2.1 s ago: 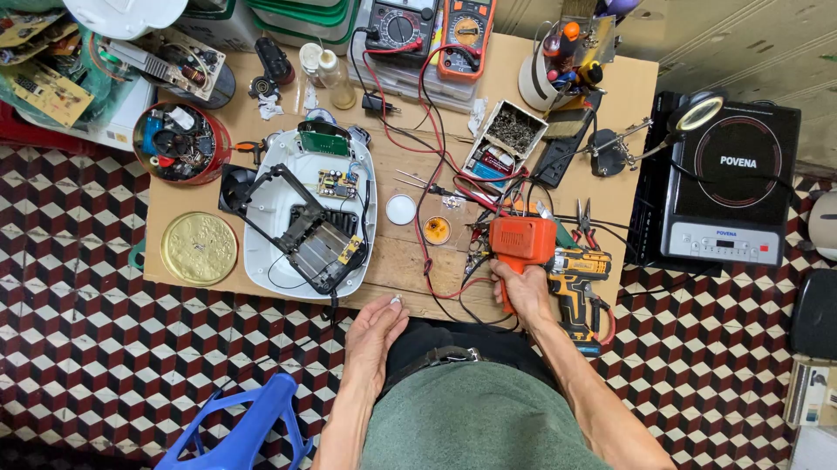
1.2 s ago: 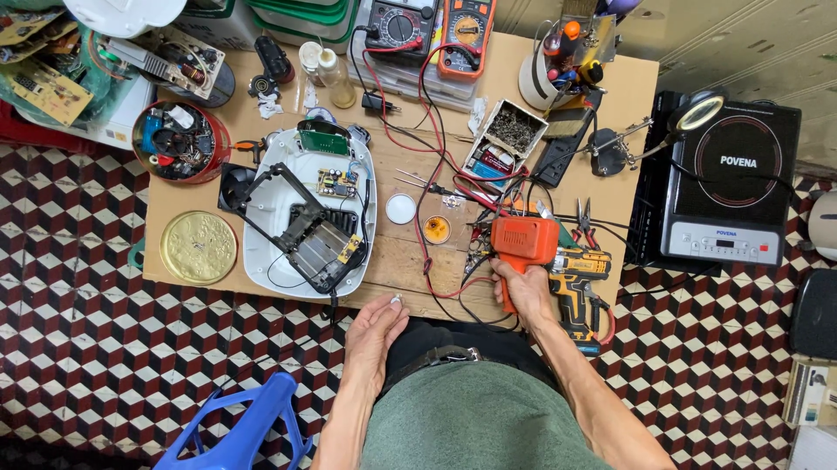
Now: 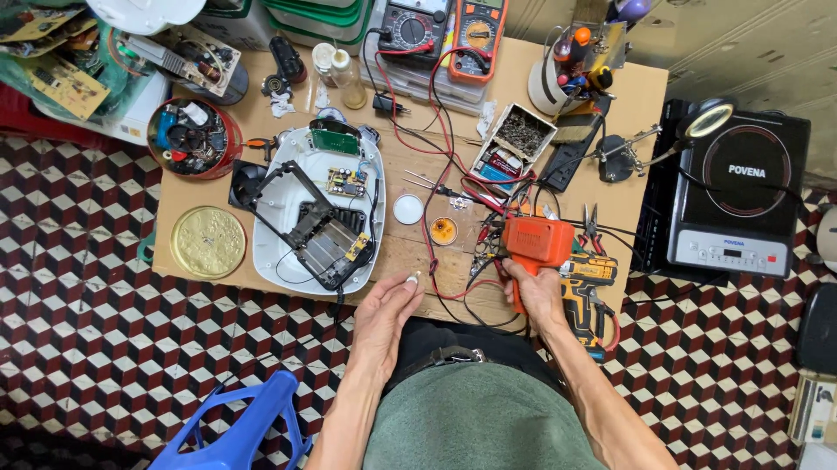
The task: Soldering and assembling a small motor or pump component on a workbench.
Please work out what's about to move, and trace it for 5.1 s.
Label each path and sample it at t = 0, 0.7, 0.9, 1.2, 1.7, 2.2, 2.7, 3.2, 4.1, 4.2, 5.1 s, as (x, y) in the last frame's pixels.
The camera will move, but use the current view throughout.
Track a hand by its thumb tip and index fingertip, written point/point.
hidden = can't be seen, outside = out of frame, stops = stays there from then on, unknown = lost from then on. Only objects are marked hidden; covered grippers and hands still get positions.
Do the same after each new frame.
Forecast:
orange soldering gun: (538, 242) (550, 302) (549, 303) (545, 304) (542, 312) (550, 326) (550, 325) (563, 317) (545, 306) stops
small round white component: (412, 279) (415, 256) (416, 260) (416, 264) (419, 264) (426, 267) stops
left hand: (408, 287)/(410, 276) (407, 264)/(408, 246) (408, 268)/(409, 249) (408, 272)/(408, 253) (410, 273)/(409, 251) (415, 274)/(415, 251) (417, 273)/(415, 251) (420, 272)/(427, 251) (417, 265)/(416, 254) (417, 264)/(416, 253) (422, 265)/(422, 256)
right hand: (507, 262)/(504, 273) (514, 334)/(507, 317) (509, 336)/(512, 311) (508, 333)/(510, 310) (500, 326)/(503, 306) (517, 337)/(514, 309) (520, 336)/(514, 310) (517, 330)/(526, 303) (506, 333)/(512, 314) (507, 331)/(514, 313) (500, 324)/(506, 300)

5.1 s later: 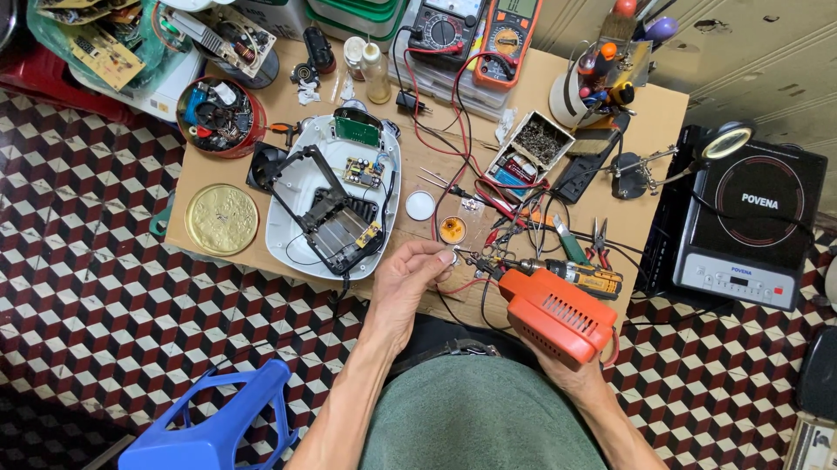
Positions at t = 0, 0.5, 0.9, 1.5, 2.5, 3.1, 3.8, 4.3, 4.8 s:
orange soldering gun: (557, 312) (557, 315) (557, 316) (565, 309) (545, 310) (545, 312) (542, 312) (511, 246) (497, 235)
small round white component: (451, 256) (452, 256) (452, 256) (442, 255) (443, 256) (443, 257) (441, 257) (427, 262) (420, 262)
left hand: (446, 257)/(446, 249) (446, 256)/(444, 249) (445, 257)/(442, 250) (429, 256)/(434, 251) (432, 254)/(437, 253) (432, 253)/(440, 252) (430, 254)/(437, 252) (412, 261)/(416, 261) (405, 262)/(411, 261)
right hand: (516, 325)/(525, 301) (515, 326)/(525, 302) (516, 327)/(523, 308) (528, 333)/(535, 318) (513, 322)/(516, 308) (513, 327)/(515, 312) (511, 325)/(516, 309) (486, 270)/(490, 272) (478, 258)/(484, 258)

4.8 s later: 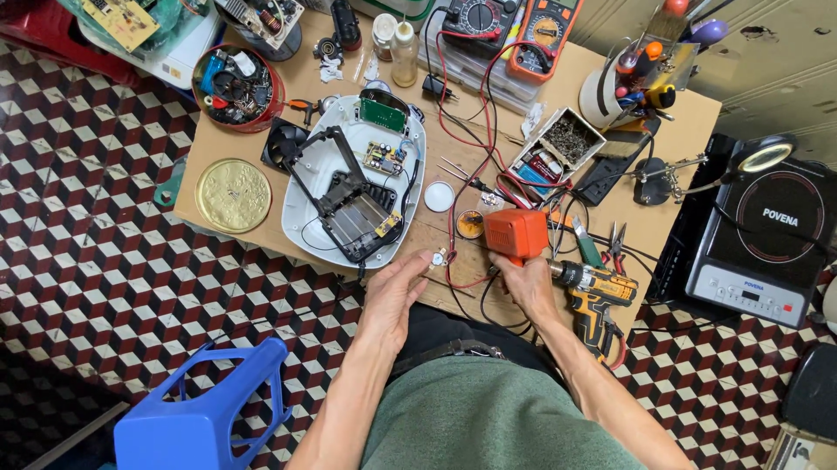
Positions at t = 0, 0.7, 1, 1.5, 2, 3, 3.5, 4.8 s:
orange soldering gun: (515, 235) (568, 315) (560, 316) (561, 324) (577, 263) (559, 249) (575, 256) (565, 318)
small round white component: (438, 258) (459, 258) (461, 260) (461, 260) (450, 260) (448, 263) (450, 263) (464, 261)
left hand: (424, 258)/(428, 256) (445, 254)/(452, 253) (448, 257)/(453, 254) (448, 257)/(454, 255) (435, 257)/(439, 254) (432, 262)/(434, 261) (434, 262)/(440, 260) (450, 256)/(455, 254)
right hand: (494, 256)/(499, 257) (530, 337)/(538, 318) (528, 339)/(534, 321) (527, 336)/(533, 323) (545, 281)/(548, 281) (529, 263)/(526, 273) (539, 270)/(536, 281) (530, 337)/(537, 321)

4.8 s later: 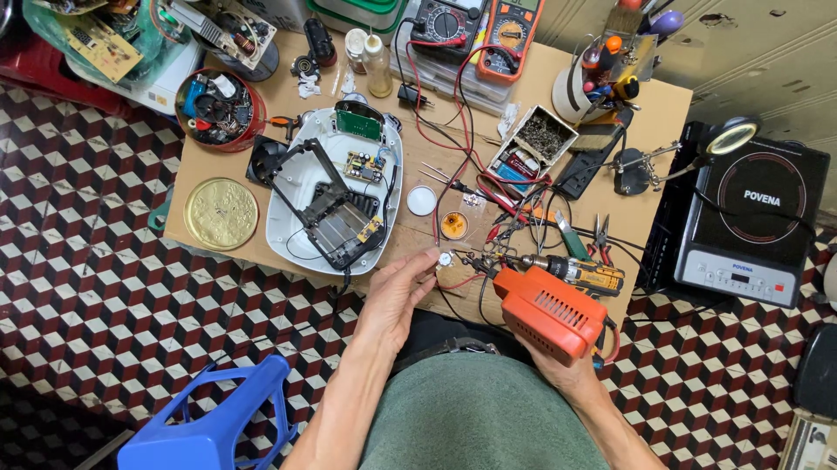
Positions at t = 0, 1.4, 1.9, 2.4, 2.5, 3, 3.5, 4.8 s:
orange soldering gun: (551, 309) (555, 309) (548, 269) (532, 253) (535, 253) (536, 250) (532, 249) (541, 253)
small round white component: (445, 260) (445, 257) (430, 259) (419, 260) (419, 263) (424, 264) stops
left hand: (430, 256)/(437, 254) (430, 255)/(437, 253) (418, 260)/(420, 261) (408, 270)/(411, 266) (407, 272)/(410, 270) (411, 272)/(413, 273) (414, 272)/(416, 273) (416, 270)/(421, 269)
right hand: (518, 332)/(523, 314) (520, 335)/(527, 314) (518, 289)/(526, 284) (507, 276)/(511, 289) (509, 275)/(511, 285) (508, 268)/(509, 281) (504, 268)/(505, 282) (512, 270)/(511, 282)

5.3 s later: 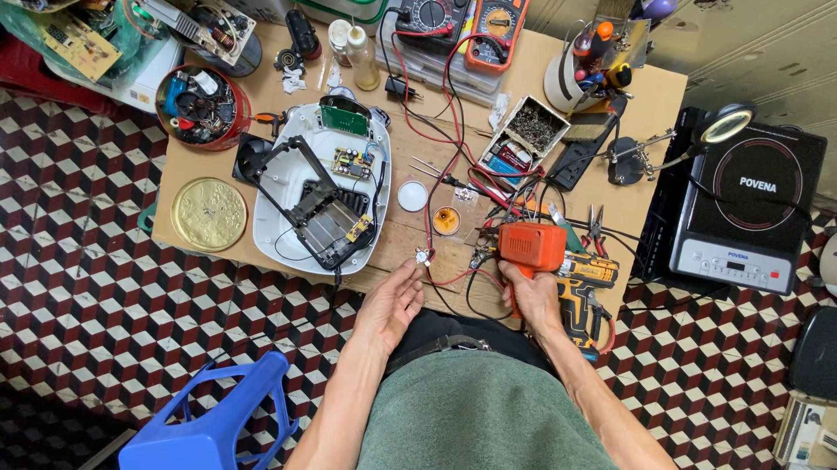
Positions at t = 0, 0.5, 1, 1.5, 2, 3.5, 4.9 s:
orange soldering gun: (532, 247) (533, 247) (531, 247) (532, 244) (531, 245) (529, 256) (548, 300)
small round white component: (422, 256) (423, 256) (421, 256) (418, 256) (412, 252) (409, 249) (431, 232)
left hand: (407, 266)/(414, 263) (408, 265)/(415, 263) (407, 265)/(413, 264) (405, 266)/(410, 263) (401, 263)/(405, 263) (400, 262)/(404, 264) (419, 245)/(417, 259)
right hand: (503, 264)/(503, 280) (503, 265)/(502, 280) (502, 264)/(501, 278) (503, 261)/(502, 277) (501, 264)/(500, 275) (495, 279)/(498, 274) (504, 322)/(512, 303)

